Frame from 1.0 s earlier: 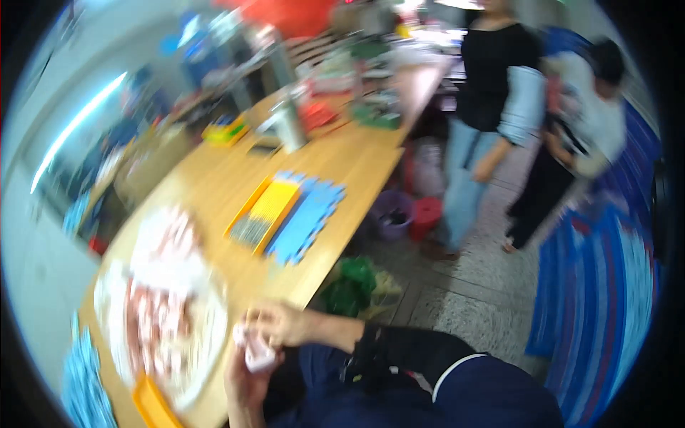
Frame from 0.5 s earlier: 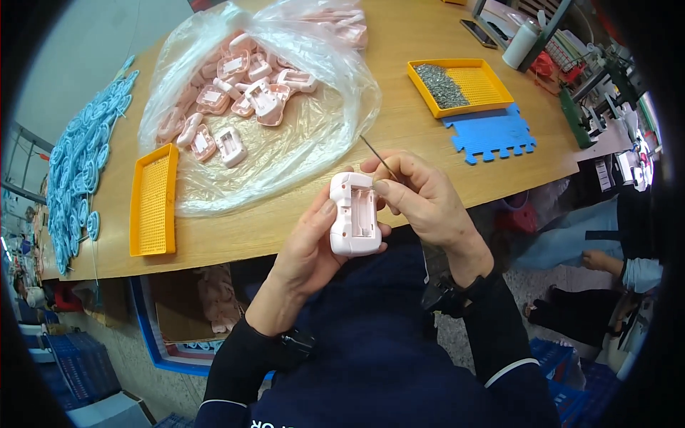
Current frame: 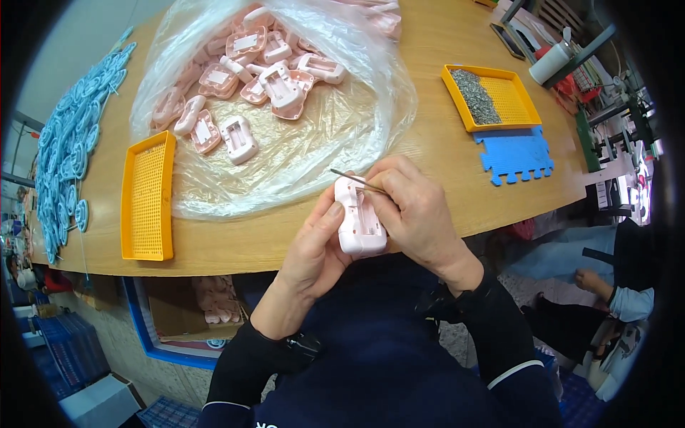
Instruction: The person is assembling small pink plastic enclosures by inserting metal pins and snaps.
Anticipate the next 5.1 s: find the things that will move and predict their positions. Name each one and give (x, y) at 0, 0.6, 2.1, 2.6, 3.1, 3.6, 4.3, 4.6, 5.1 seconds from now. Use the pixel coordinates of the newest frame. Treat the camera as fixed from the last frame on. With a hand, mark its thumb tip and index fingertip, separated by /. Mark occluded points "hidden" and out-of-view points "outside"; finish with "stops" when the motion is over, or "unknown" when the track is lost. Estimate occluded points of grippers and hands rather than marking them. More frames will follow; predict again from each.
pink plastic enclosure shell: (360, 217) (328, 211) (221, 314) hidden hidden hidden hidden hidden hidden
pink plastic enclosure shell: (239, 139) (239, 139) (230, 144) (262, 155) (370, 147) (341, 144) (292, 161) (297, 164) (325, 165)
thin metal screwdriver-like tool: (362, 182) (348, 173) (240, 133) hidden hidden hidden (317, 153) (333, 173) (341, 144)
left hand: (338, 202)/(352, 177) (304, 201)/(326, 175) (217, 320)/(219, 301) (276, 296)/(281, 276) (316, 202)/(317, 169) (328, 232)/(330, 200) (269, 163)/(299, 146) (275, 167)/(299, 149) (293, 174)/(286, 143)
right hand: (373, 194)/(375, 186) (349, 190)/(342, 175) (241, 162)/(247, 130) (259, 159)/(271, 132) (370, 169)/(386, 138) (343, 168)/(357, 134) (305, 192)/(317, 148) (312, 200)/(318, 153) (360, 161)/(338, 164)

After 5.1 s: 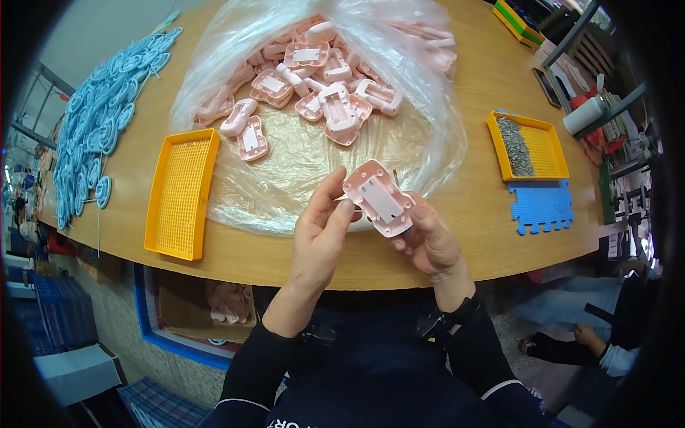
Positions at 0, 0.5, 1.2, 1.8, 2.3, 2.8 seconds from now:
thin metal screwdriver-like tool: (396, 180) (403, 180) (409, 179) stops
left hand: (348, 202)/(342, 169) (365, 201)/(353, 180) (363, 198)/(357, 192) (364, 203)/(358, 188) (363, 194)/(364, 184) (355, 187)/(358, 184)
right hand: (413, 200)/(389, 198) (405, 212)/(388, 193) stops

